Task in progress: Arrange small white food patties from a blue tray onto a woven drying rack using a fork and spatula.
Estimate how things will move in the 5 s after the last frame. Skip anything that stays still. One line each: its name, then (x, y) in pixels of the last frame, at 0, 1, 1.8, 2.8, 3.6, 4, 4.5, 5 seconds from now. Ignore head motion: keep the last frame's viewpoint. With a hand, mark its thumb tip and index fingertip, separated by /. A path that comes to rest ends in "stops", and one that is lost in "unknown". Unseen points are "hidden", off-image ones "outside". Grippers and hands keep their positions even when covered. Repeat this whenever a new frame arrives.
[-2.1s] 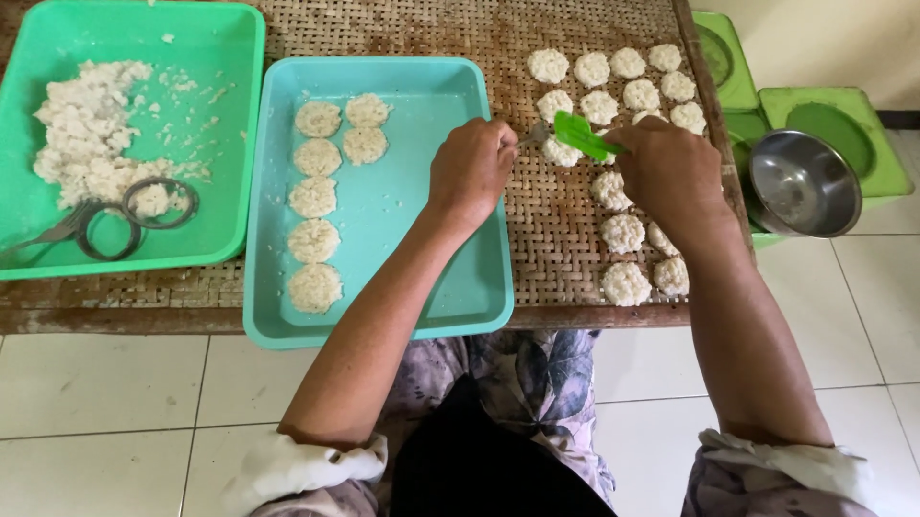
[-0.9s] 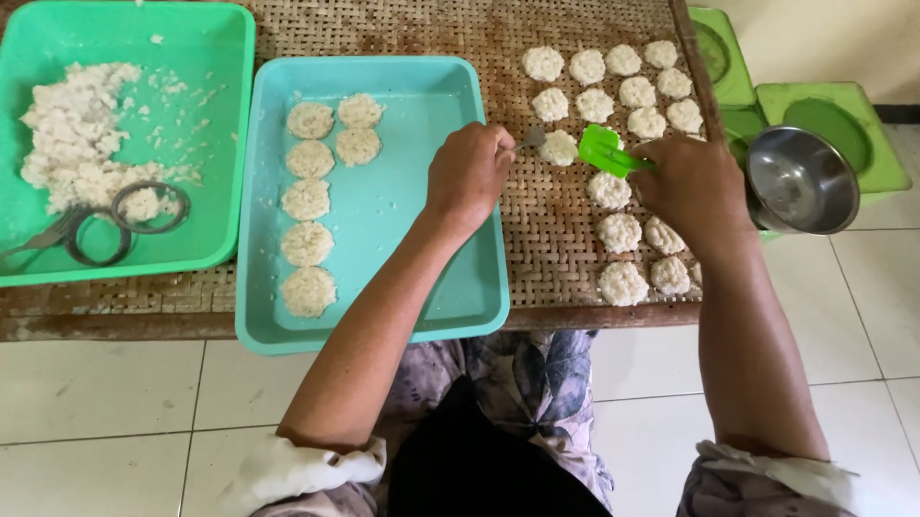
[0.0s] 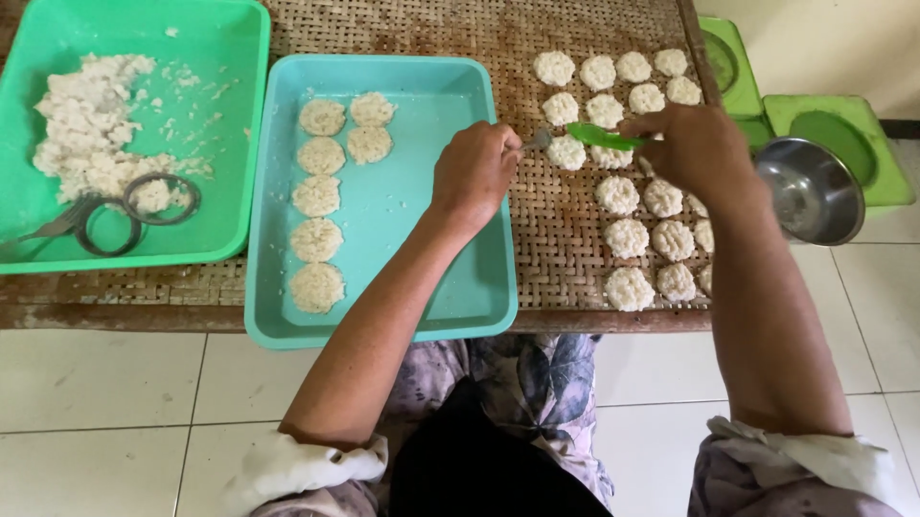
green plastic spatula: (609, 139) (580, 125) (606, 149) (610, 145) (599, 142) (554, 148) (441, 277) (398, 270)
metal fork: (528, 145) (515, 135) (522, 127) (522, 130) (499, 131) (354, 211) (240, 218) (239, 225)
left hand: (512, 157)/(515, 152) (508, 148)/(509, 153) (509, 141)/(512, 138) (509, 144)/(510, 140) (485, 146)/(488, 144) (341, 237)/(338, 220) (247, 260)/(238, 241) (249, 267)/(238, 249)
right hand: (653, 154)/(631, 143) (612, 115)/(586, 121) (654, 148)/(637, 142) (650, 153)/(639, 142) (644, 152)/(632, 138) (606, 170)/(601, 149) (486, 289)/(469, 266) (435, 263)/(423, 254)

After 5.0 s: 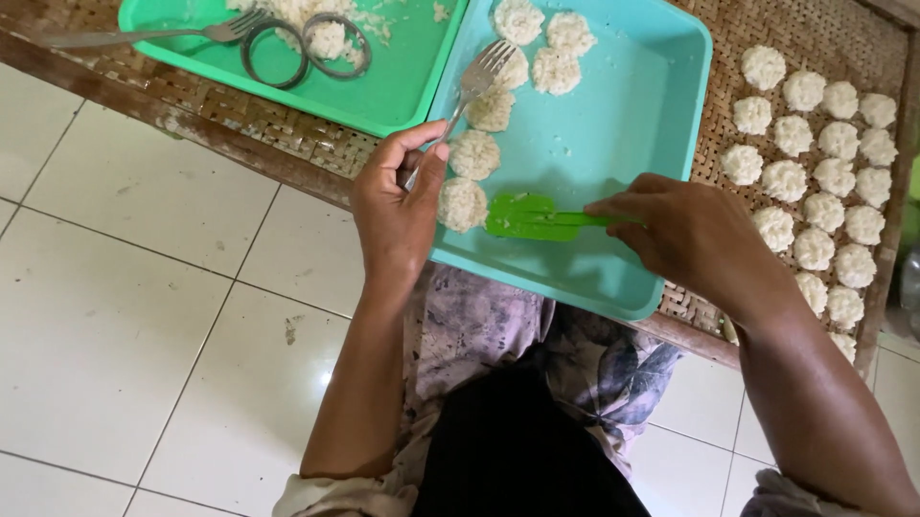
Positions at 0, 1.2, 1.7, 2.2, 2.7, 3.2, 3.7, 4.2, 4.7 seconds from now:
green plastic spatula: (561, 218) (514, 212) (746, 246) (768, 274) (781, 270) (781, 273) (778, 280) (788, 291) (821, 273)
metal fork: (460, 105) (452, 88) (569, 129) (763, 239) (745, 240) (738, 249) (731, 241) (720, 237) (725, 223)
small white patty: (461, 204) (447, 204) (707, 179) (759, 218) (764, 221) (759, 225) (751, 229) (752, 226) (763, 230)
left hand: (449, 152)/(442, 129) (435, 141)/(433, 116) (533, 171)/(543, 141) (744, 246)/(752, 235) (716, 245)/(726, 238) (708, 252)/(717, 248) (704, 245)/(711, 241) (694, 240)/(702, 236) (711, 227)/(711, 218)
right hand: (609, 228)/(593, 213) (557, 229)/(538, 206) (758, 293)/(773, 255) (763, 305)/(776, 280) (780, 304)/(777, 280) (782, 311)/(776, 285) (783, 313)/(778, 296) (798, 330)/(796, 306) (827, 324)/(833, 290)

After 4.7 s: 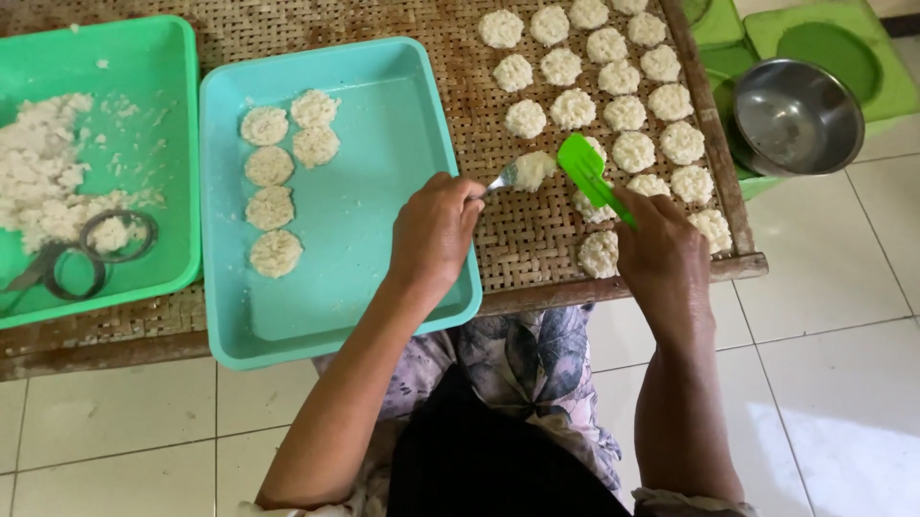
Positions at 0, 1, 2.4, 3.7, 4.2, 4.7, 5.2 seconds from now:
green plastic spatula: (595, 182) (579, 183) (539, 179) (580, 192) (573, 181) (583, 172) (592, 196)
metal fork: (489, 188) (489, 185) (476, 166) (484, 182) (493, 185) (499, 184) (507, 187)
small white patty: (533, 169) (523, 171) (513, 168) (520, 169) stops
left hand: (476, 201)/(477, 190) (476, 199)/(477, 190) (465, 184)/(467, 171) (474, 196)/(475, 194) (480, 200)/(481, 191) (484, 196)/(487, 188) (492, 201)/(494, 203)
right hand: (626, 226)/(614, 191) (624, 218)/(599, 197) (575, 202)/(558, 183) (635, 211)/(610, 196) (620, 208)/(591, 189) (628, 200)/(605, 176) (634, 228)/(619, 198)

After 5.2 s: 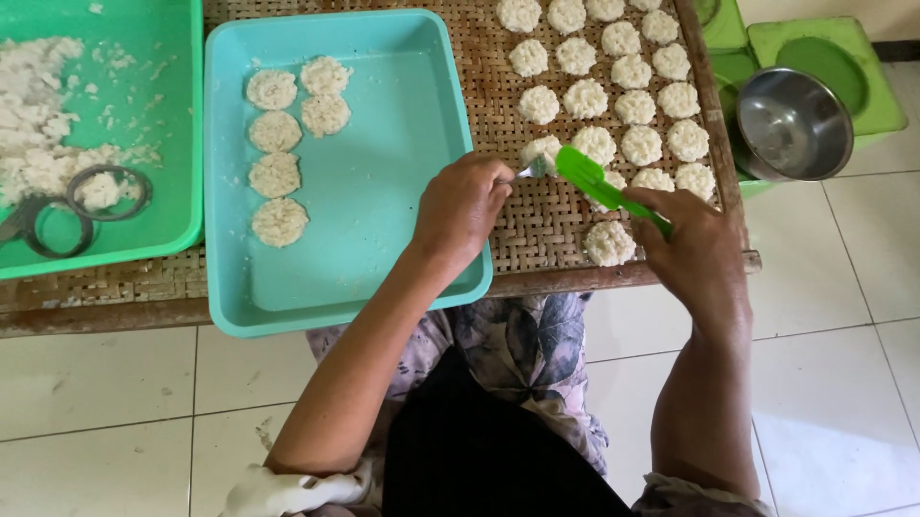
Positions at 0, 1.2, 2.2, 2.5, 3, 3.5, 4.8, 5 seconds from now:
green plastic spatula: (604, 190) (599, 179) (600, 136) (604, 137) (584, 127) (580, 139) (619, 151) (613, 152)
metal fork: (520, 174) (491, 166) (487, 163) (485, 162) (486, 162) (486, 164) (492, 167) (494, 166)
left hand: (504, 187)/(505, 189) (478, 179)/(479, 175) (477, 180)/(476, 174) (474, 176)/(474, 176) (477, 178)/(477, 181) stops
right hand: (643, 225)/(630, 194) (638, 216)/(629, 177) (648, 154)/(640, 150) (648, 142)/(647, 151) (634, 130)/(624, 126) (629, 133)/(607, 128) (662, 169)/(646, 153) (654, 173)/(641, 153)

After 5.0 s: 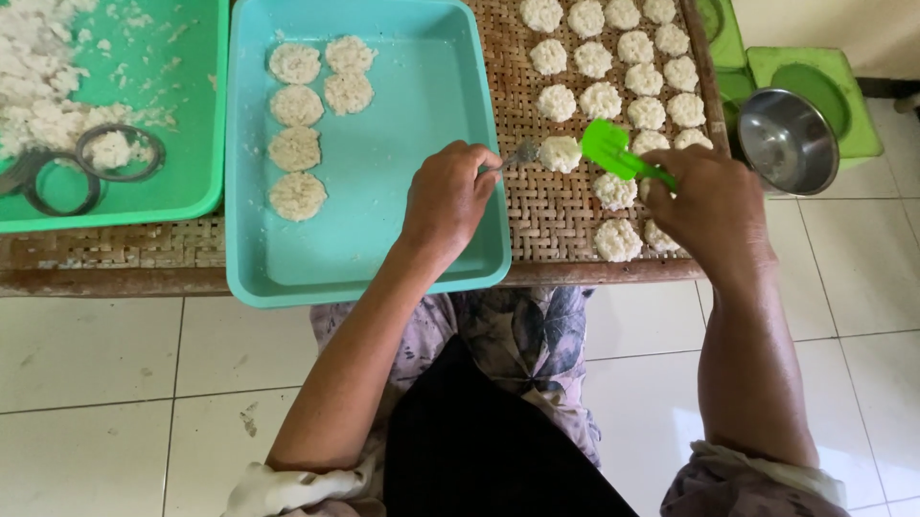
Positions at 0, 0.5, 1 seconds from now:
green plastic spatula: (622, 158) (613, 161) (586, 161)
right hand: (660, 181)/(649, 161) (655, 183)/(639, 162) (629, 177)/(614, 164)

